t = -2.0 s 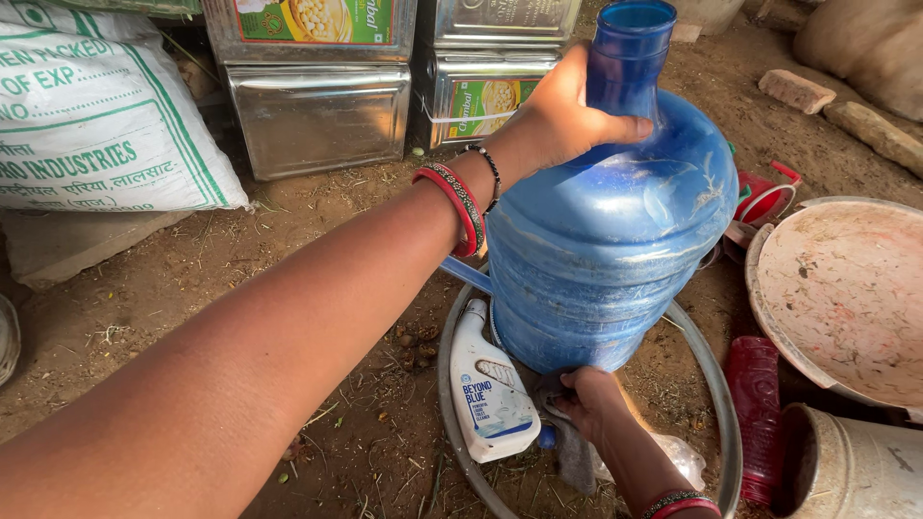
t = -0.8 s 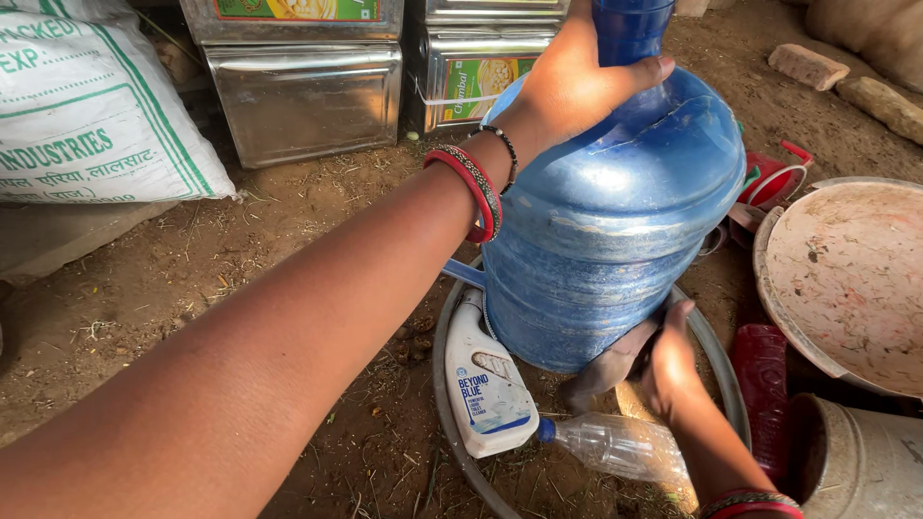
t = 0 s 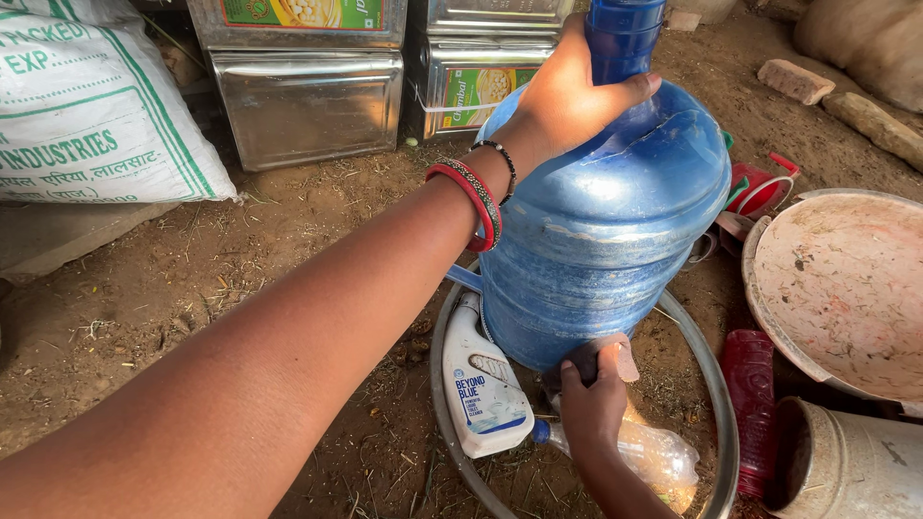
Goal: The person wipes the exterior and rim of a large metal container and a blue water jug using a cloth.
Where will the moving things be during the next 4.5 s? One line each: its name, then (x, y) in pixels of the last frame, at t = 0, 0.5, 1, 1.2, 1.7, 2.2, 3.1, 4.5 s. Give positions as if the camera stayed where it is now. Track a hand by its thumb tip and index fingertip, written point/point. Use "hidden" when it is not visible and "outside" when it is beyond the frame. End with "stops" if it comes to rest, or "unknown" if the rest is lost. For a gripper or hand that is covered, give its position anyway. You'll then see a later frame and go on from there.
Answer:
dark grey wiping cloth: (588, 363) (583, 378) (571, 390) (574, 384) (606, 365) (584, 357) (549, 370) (635, 303)
left hand: (651, 84)/(613, 28) (652, 86)/(614, 30) (652, 86)/(611, 29) (650, 85)/(613, 29) (650, 86)/(613, 31) (644, 85)/(605, 25) (651, 92)/(607, 38) (635, 84)/(594, 34)
right hand: (567, 364)/(576, 357) (595, 368)/(594, 339) (598, 375)/(601, 345) (593, 371)/(592, 345) (634, 339)/(638, 308) (587, 351)/(610, 324) (569, 360)/(565, 347) (666, 279)/(694, 239)

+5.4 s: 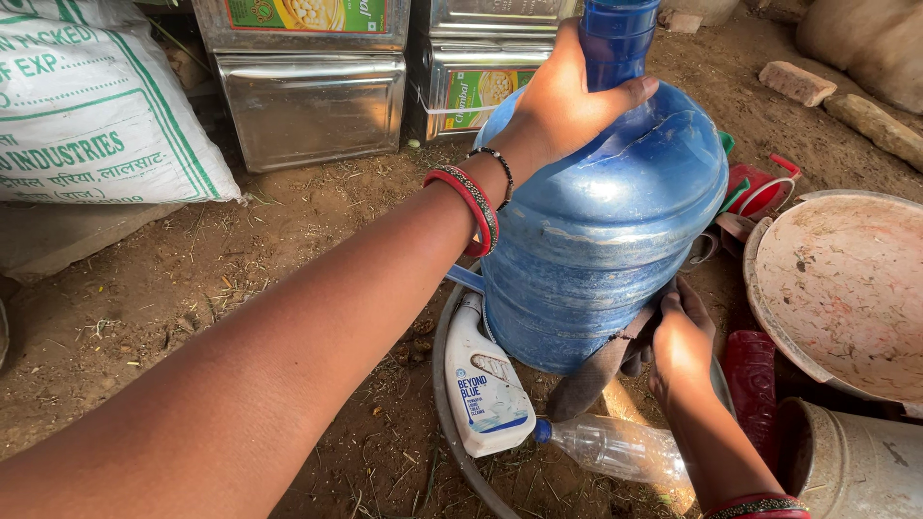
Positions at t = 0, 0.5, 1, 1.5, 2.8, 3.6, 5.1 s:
large blue plastic water jug: (598, 216) (603, 214) (603, 212) (605, 219) (587, 206) (562, 252) (614, 289)
dark grey wiping cloth: (609, 360) (564, 376) (545, 359) (602, 366) (727, 223) (631, 219) (724, 136)
left hand: (648, 90)/(606, 35) (653, 92)/(611, 36) (653, 90)/(611, 38) (666, 103)/(620, 47) (448, 70)/(448, 85) (435, 84)/(455, 100) (602, 137)/(581, 133)
right hand: (673, 295)/(668, 278) (624, 341)/(612, 338) (602, 333)/(596, 331) (676, 314)/(665, 312) (766, 311)/(744, 295) (628, 222)/(650, 173) (610, 174)/(612, 140)

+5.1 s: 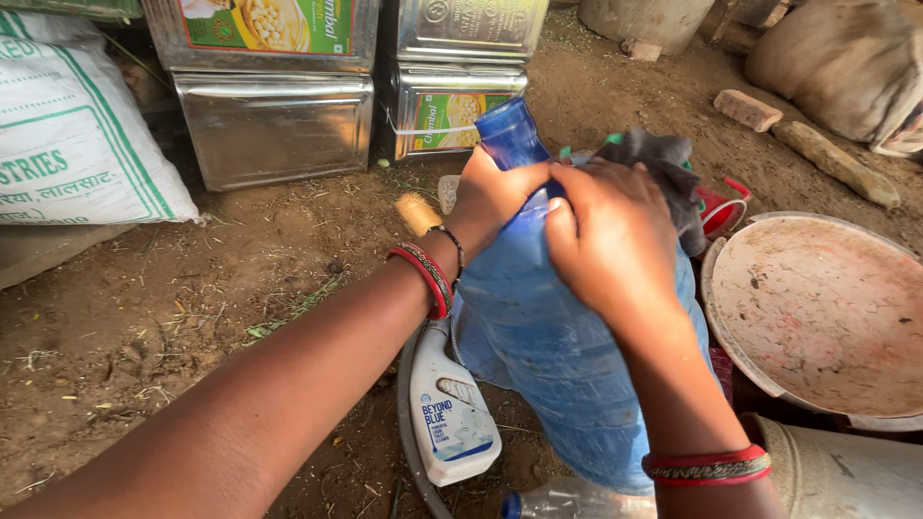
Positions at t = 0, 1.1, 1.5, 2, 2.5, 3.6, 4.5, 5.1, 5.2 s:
large blue plastic water jug: (570, 310) (606, 246) (540, 249) (555, 242) (571, 251) (599, 271) (574, 254) (548, 248) (541, 245)
dark grey wiping cloth: (660, 173) (754, 229) (667, 186) (665, 185) (661, 311) (705, 218) (699, 228) (667, 274) (643, 296)
left hand: (556, 167)/(537, 163) (673, 188)/(684, 112) (643, 116)/(609, 92) (638, 130)/(619, 94) (611, 153)/(608, 115) (635, 220)/(671, 164) (628, 148)/(609, 105) (565, 146)/(575, 94) (560, 129)/(563, 91)
right hand: (561, 204)/(563, 172) (788, 213)/(774, 181) (587, 241)/(593, 200) (671, 189)/(676, 157) (693, 274)/(653, 266) (713, 179)/(682, 152) (720, 228)/(714, 166) (689, 247)/(665, 211) (665, 269)/(651, 236)

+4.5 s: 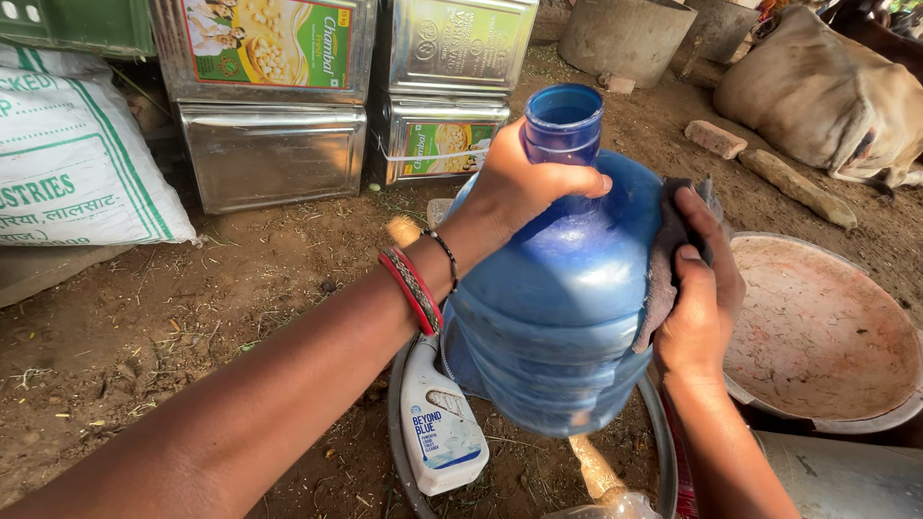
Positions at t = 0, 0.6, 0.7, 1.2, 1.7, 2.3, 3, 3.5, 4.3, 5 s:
large blue plastic water jug: (555, 281) (531, 276) (524, 273) (522, 275) (539, 287) (561, 297) (543, 280) (546, 270) (554, 293) (567, 294)
dark grey wiping cloth: (669, 257) (647, 299) (626, 320) (593, 355) (649, 253) (684, 271) (631, 239) (643, 314) (638, 230) (684, 266)
left hand: (600, 185)/(583, 146) (543, 183)/(552, 136) (538, 169)/(541, 133) (531, 161)/(528, 138) (560, 190)/(567, 141) (606, 183)/(574, 158) (590, 201)/(590, 159) (564, 177)/(560, 141) (582, 221)/(598, 171) (606, 195)/(595, 179)
right hand: (687, 257)/(680, 200) (666, 273)/(643, 239) (645, 294)/(632, 262) (620, 335)/(634, 294) (689, 225)/(677, 190) (716, 254)/(682, 213) (659, 224)/(657, 181) (665, 285)/(643, 257) (628, 206)/(637, 164) (709, 238)/(684, 208)

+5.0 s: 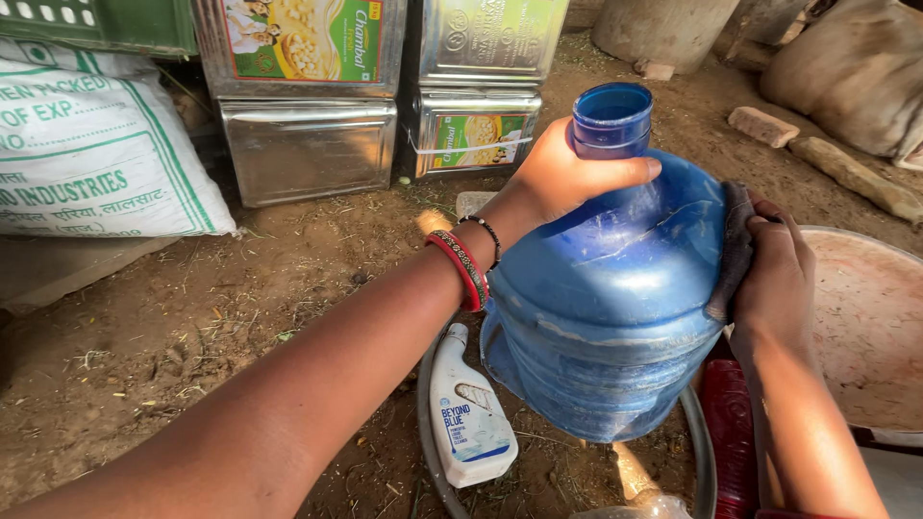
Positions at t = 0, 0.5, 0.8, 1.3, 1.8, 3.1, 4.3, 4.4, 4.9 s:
large blue plastic water jug: (606, 281) (583, 289) (598, 287) (629, 292) (680, 285) (624, 274) (598, 263) (592, 260) (596, 206)
dark grey wiping cloth: (733, 252) (677, 218) (681, 214) (689, 270) (759, 254) (752, 239) (689, 346) (675, 371) (787, 372)
left hand: (650, 177)/(637, 161) (631, 160)/(624, 143) (674, 176)/(664, 142) (721, 191)/(717, 140) (626, 232)/(628, 167) (669, 166)/(656, 144) (618, 150)/(601, 128) (616, 143)/(600, 117) (557, 109)/(548, 72)
right hand: (761, 222)/(733, 191) (651, 245)/(639, 231) (666, 201)/(783, 121) (654, 206)/(767, 122) (401, 297)/(456, 156) (797, 216)/(748, 211) (700, 333)/(684, 330) (696, 351)/(677, 342) (835, 373)/(826, 363)

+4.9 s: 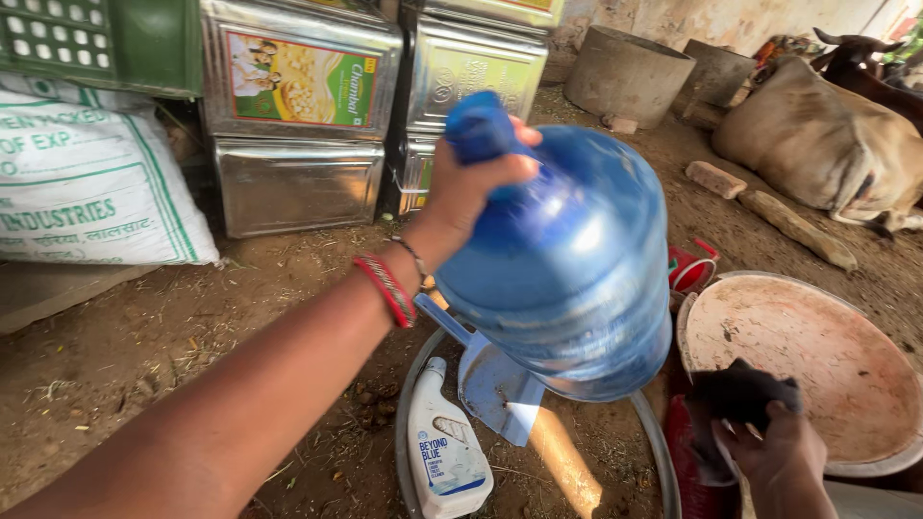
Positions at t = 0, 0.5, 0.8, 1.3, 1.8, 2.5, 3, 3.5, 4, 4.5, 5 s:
large blue plastic water jug: (560, 252) (556, 297) (560, 292) (574, 295) (589, 300) (609, 315) (594, 329) (593, 316) (578, 305) (569, 315) (577, 319)
dark grey wiping cloth: (736, 404) (667, 308) (672, 271) (564, 435) (657, 398) (683, 200) (690, 244) (676, 375) (617, 287) (645, 328) (670, 333)
left hand: (526, 168)/(519, 136) (586, 241)/(591, 192) (586, 241)/(592, 197) (607, 243)/(604, 199) (647, 264)/(631, 209) (672, 299)/(657, 195) (648, 321)/(656, 239) (642, 276)/(640, 195) (647, 246)/(635, 223) (623, 261)/(621, 239) (635, 261)/(623, 221)
right hand: (775, 405)/(769, 395) (728, 252)/(695, 236) (684, 268)/(663, 254) (628, 386)/(592, 392) (690, 342)/(663, 333) (665, 218)/(687, 201) (710, 241)/(700, 220) (706, 225)/(703, 232) (564, 318)/(610, 289) (646, 271)/(668, 237) (677, 249)/(685, 225)

